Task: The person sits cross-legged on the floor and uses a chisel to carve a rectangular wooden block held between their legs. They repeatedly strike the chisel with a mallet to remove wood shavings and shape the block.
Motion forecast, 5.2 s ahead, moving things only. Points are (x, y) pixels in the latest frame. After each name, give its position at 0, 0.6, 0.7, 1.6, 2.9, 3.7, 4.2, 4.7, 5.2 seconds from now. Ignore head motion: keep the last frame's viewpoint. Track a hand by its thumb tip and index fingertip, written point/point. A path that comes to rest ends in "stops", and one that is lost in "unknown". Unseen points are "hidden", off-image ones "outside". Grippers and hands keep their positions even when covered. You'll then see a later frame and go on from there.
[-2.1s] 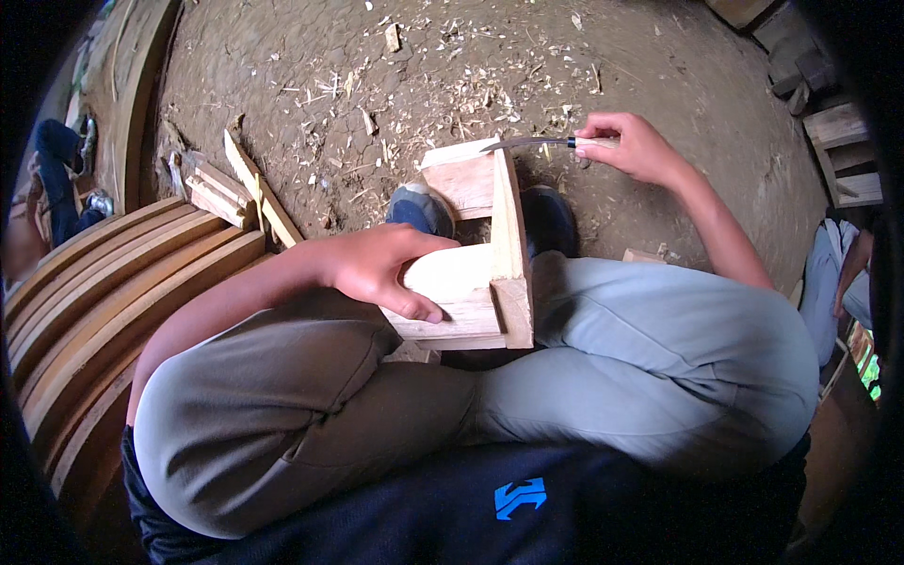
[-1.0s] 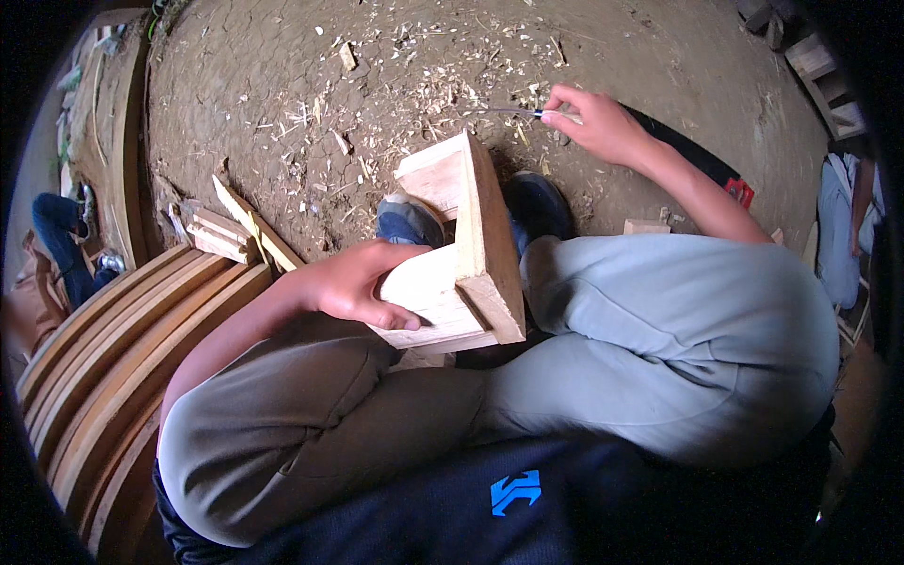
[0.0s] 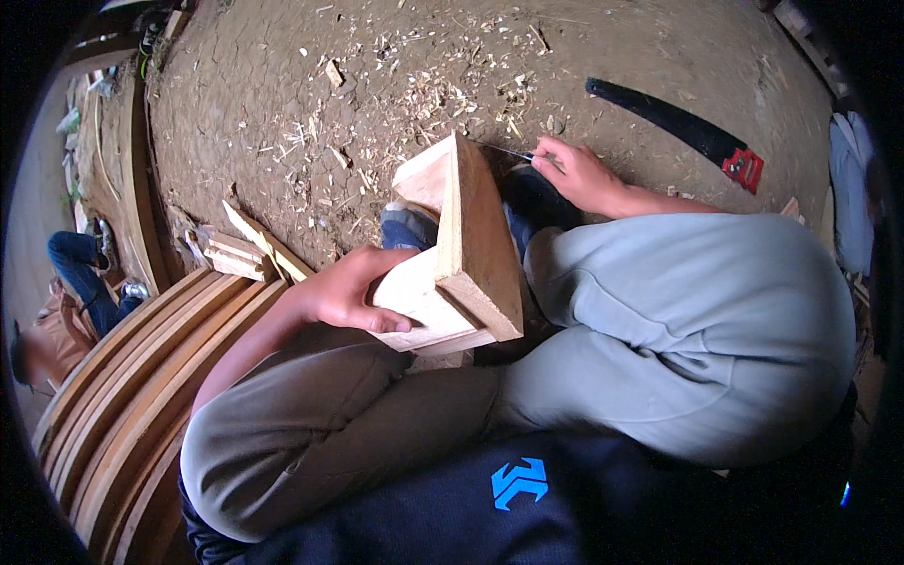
U-shaped wooden block assembly: (452, 251) (452, 250) (454, 248) (455, 251) (415, 227) (331, 183) (334, 182) (358, 217) (374, 233)
thin-bladed carving knife: (520, 154) (515, 151) (514, 151) (525, 143) (529, 91) (498, 110) (479, 126) (483, 107) (475, 129)
left hand: (403, 329)/(433, 269) (414, 334)/(439, 255) (424, 337)/(442, 258) (445, 334)/(446, 268) (392, 280)/(388, 196) (278, 223)/(294, 203) (282, 229)/(298, 199) (319, 284)/(322, 213) (332, 304)/(334, 223)
right hand: (538, 160)/(542, 154) (539, 162)/(539, 151) (543, 164)/(539, 149) (544, 151)/(541, 139) (544, 99)/(543, 94) (510, 118)/(510, 115) (493, 137)/(490, 128) (505, 127)/(501, 116) (504, 147)/(495, 131)

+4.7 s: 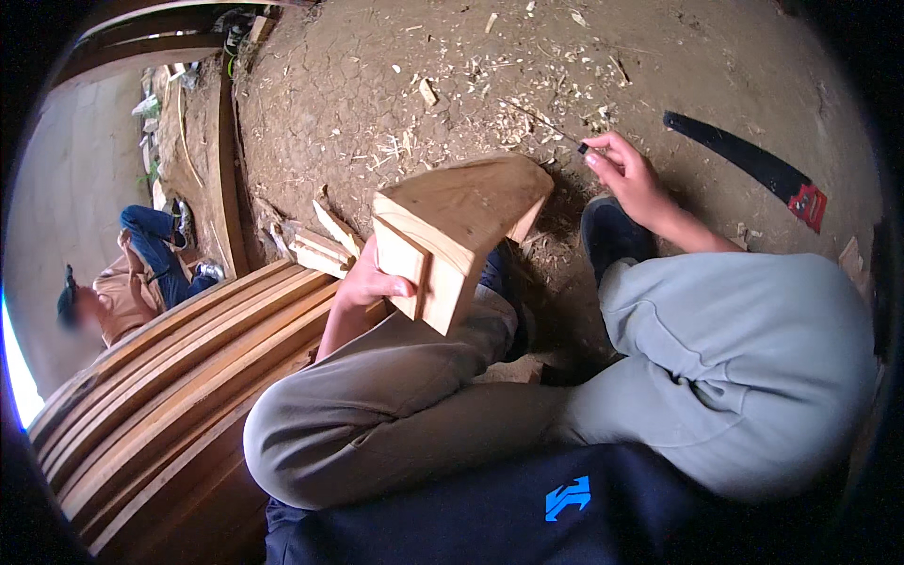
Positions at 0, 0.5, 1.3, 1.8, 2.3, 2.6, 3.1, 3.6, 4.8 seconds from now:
U-shaped wooden block assembly: (449, 233) (463, 249) (453, 235) (468, 246) (470, 246) (467, 247) (464, 247) (463, 243) (499, 253)
thin-bladed carving knife: (568, 137) (560, 159) (549, 171) (558, 174) (551, 188) (549, 188) (552, 183) (569, 180) (563, 175)
left hand: (408, 290)/(414, 225) (417, 310)/(425, 235) (413, 293)/(422, 225) (420, 304)/(429, 233) (417, 299)/(426, 229) unknown
right hand: (588, 158)/(584, 147) (586, 177)/(578, 162) (578, 183)/(575, 173) (584, 183)/(580, 177) (579, 199)/(568, 184) (579, 201)/(567, 182) (581, 197)/(571, 180) (597, 191)/(591, 177) (596, 182)/(581, 168)

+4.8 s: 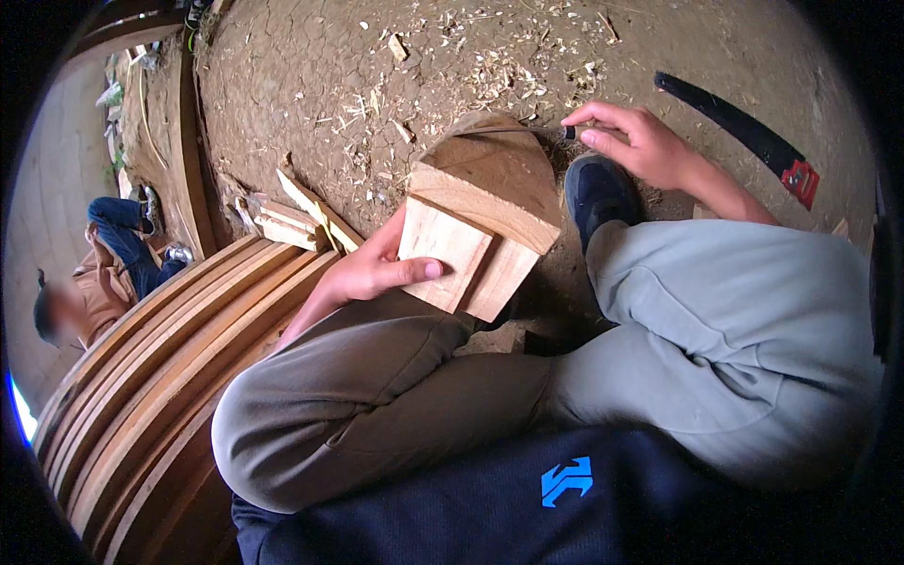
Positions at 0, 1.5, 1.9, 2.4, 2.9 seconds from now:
U-shaped wooden block assembly: (477, 215) (523, 253) (519, 236) (533, 238) (529, 244)
thin-bladed carving knife: (548, 130) (580, 141) (595, 107) (627, 82) (583, 111)
left hand: (439, 270)/(436, 199) (450, 343)/(483, 291) (466, 304)/(484, 243) (490, 321)/(513, 263) (503, 338)/(535, 274)
right hand: (585, 138)/(568, 123) (599, 150)/(600, 147) (618, 117)/(616, 112) (650, 85)/(651, 75) (620, 103)/(604, 96)

